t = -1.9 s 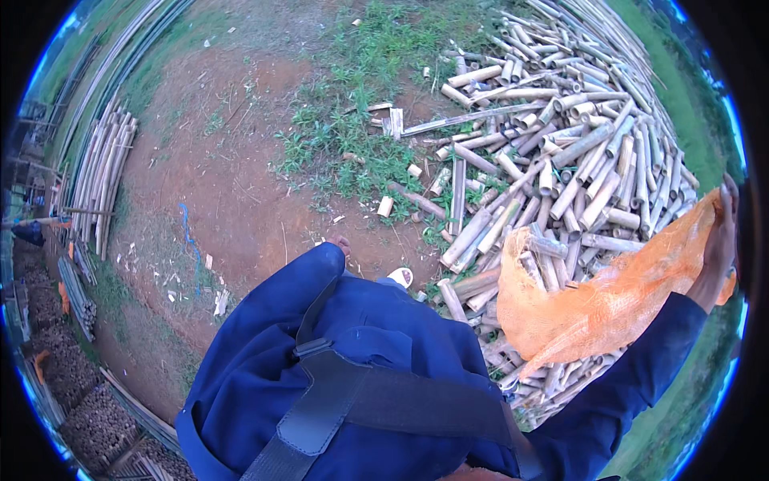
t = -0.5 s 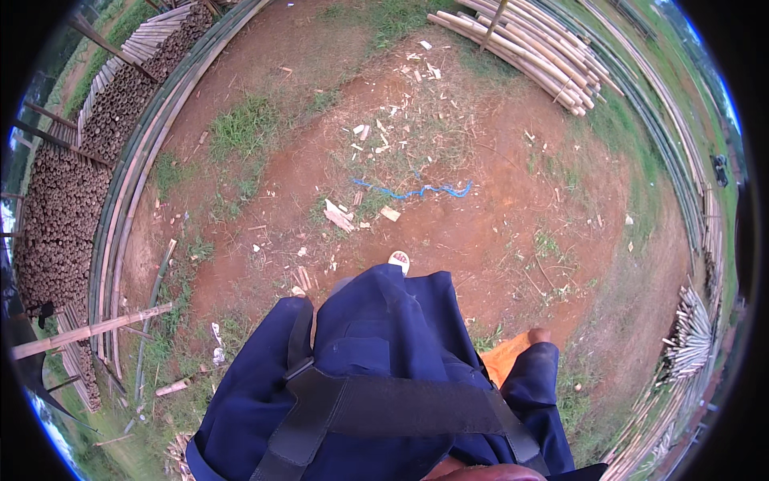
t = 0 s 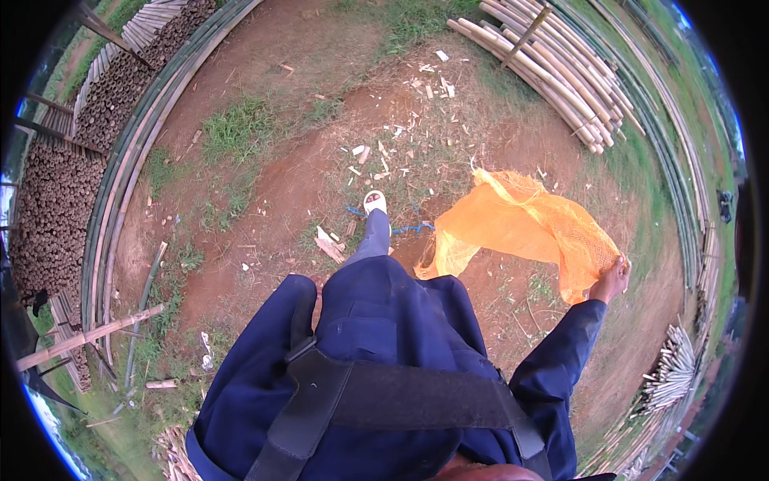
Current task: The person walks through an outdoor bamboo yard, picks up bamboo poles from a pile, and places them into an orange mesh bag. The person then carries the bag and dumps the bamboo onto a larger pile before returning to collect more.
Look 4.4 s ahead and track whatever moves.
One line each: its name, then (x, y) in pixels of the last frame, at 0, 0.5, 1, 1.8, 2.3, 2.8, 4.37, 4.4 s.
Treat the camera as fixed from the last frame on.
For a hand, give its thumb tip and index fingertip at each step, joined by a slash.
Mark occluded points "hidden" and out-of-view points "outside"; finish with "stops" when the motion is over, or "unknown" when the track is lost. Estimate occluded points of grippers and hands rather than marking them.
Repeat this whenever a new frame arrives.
orange mesh bag: (523, 226) (519, 159) (483, 43) outside outside outside outside outside
left hand: (324, 275)/(322, 277) (331, 137)/(330, 139) (321, 97)/(320, 99) (291, 24)/(292, 27) (284, 17)/(286, 22) (280, 5)/(280, 9) outside outside
right hand: (622, 256)/(619, 253) (592, 144)/(590, 146) (519, 7)/(518, 2) outside outside outside outside outside

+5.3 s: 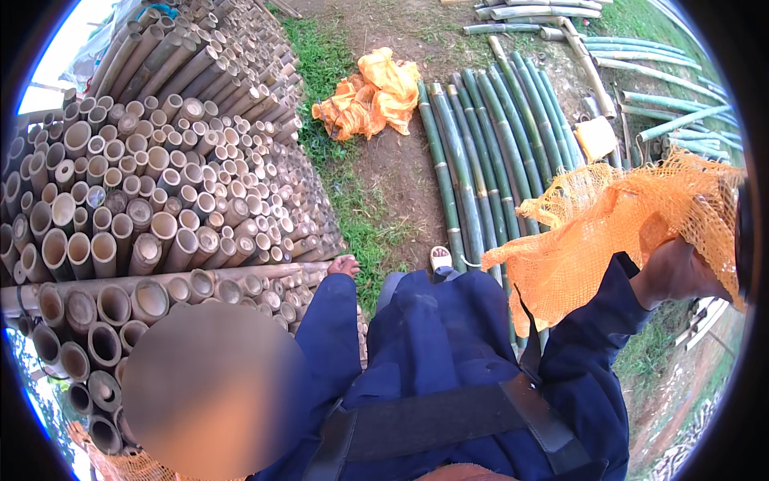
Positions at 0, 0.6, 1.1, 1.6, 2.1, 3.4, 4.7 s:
orange mesh bag: (607, 234) (507, 5) outside outside hidden outside outside
left hand: (351, 258)/(351, 257) (335, 167)/(339, 173) (318, 93)/(320, 96) (353, 53)/(356, 59) outside outside outside

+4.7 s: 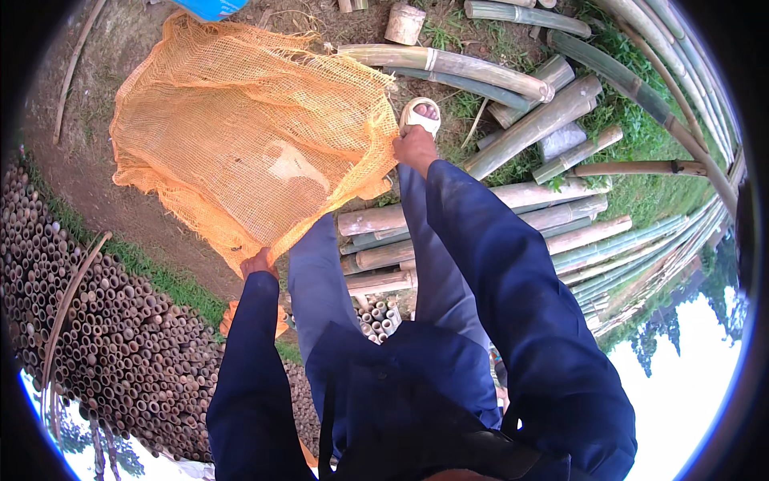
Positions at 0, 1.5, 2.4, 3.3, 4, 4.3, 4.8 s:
orange mesh bag: (252, 132) (262, 154) (264, 175) (260, 156) (248, 137) (250, 132) (255, 144)
long green-brown bamboo piece: (445, 64) (317, 94) (254, 114) stops
thin dark green bamboo piece: (463, 84) (463, 84) (463, 84) (378, 92) (254, 136) stops
left hand: (270, 269)/(267, 249) (294, 273)/(295, 260) (297, 287)/(297, 270) (302, 272)/(296, 254) (295, 277)/(290, 261) (301, 277)/(291, 263) (306, 285)/(296, 268)
right hand: (393, 142)/(399, 142) (432, 155)/(430, 114) (298, 139)/(309, 106) (429, 122)/(426, 96) (309, 125)/(318, 95) (439, 3)/(454, 24) outside

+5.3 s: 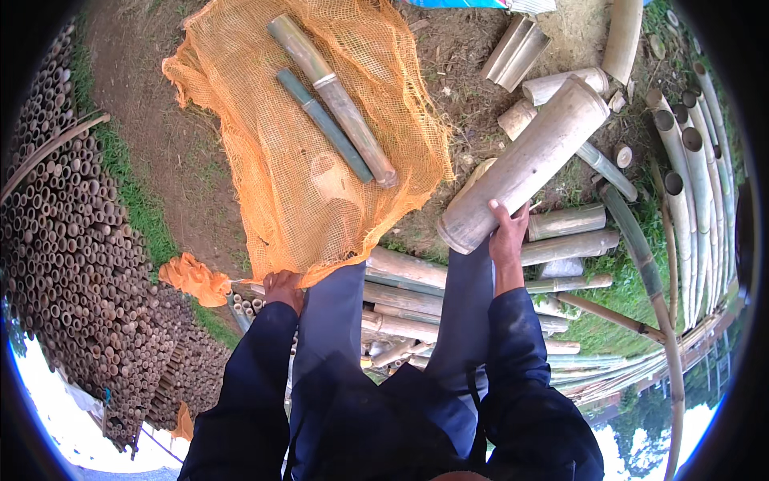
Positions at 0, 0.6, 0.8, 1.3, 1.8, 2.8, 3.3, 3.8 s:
orange mesh bag: (318, 132) (313, 156) (306, 163) (316, 127) (322, 122) (306, 152) (317, 121) (316, 128)
thick pale bamboo piece: (524, 162) (293, 135) (298, 129) (304, 145) stops
short pale bamboo piece: (562, 85) (562, 85) (562, 85) (562, 85) (556, 73) (446, 113) (332, 133) (332, 133)
split bamboo piece: (515, 52) (515, 52) (515, 52) (515, 52) (515, 52) (423, 132) (346, 129) (346, 129)
left hand: (299, 292)/(300, 274) (296, 298)/(298, 282) (296, 301)/(297, 286) (317, 289)/(321, 269) (324, 291)/(324, 270) (318, 298)/(317, 277) (290, 295)/(291, 281) (303, 290)/(303, 269)
right hand: (492, 199)/(510, 180) (316, 179)/(339, 145) (330, 162)/(349, 135) (544, 76)/(575, 105) (524, 86)/(548, 88) (414, 160)/(452, 130) (462, 161)/(481, 152) (580, 138)/(569, 154)

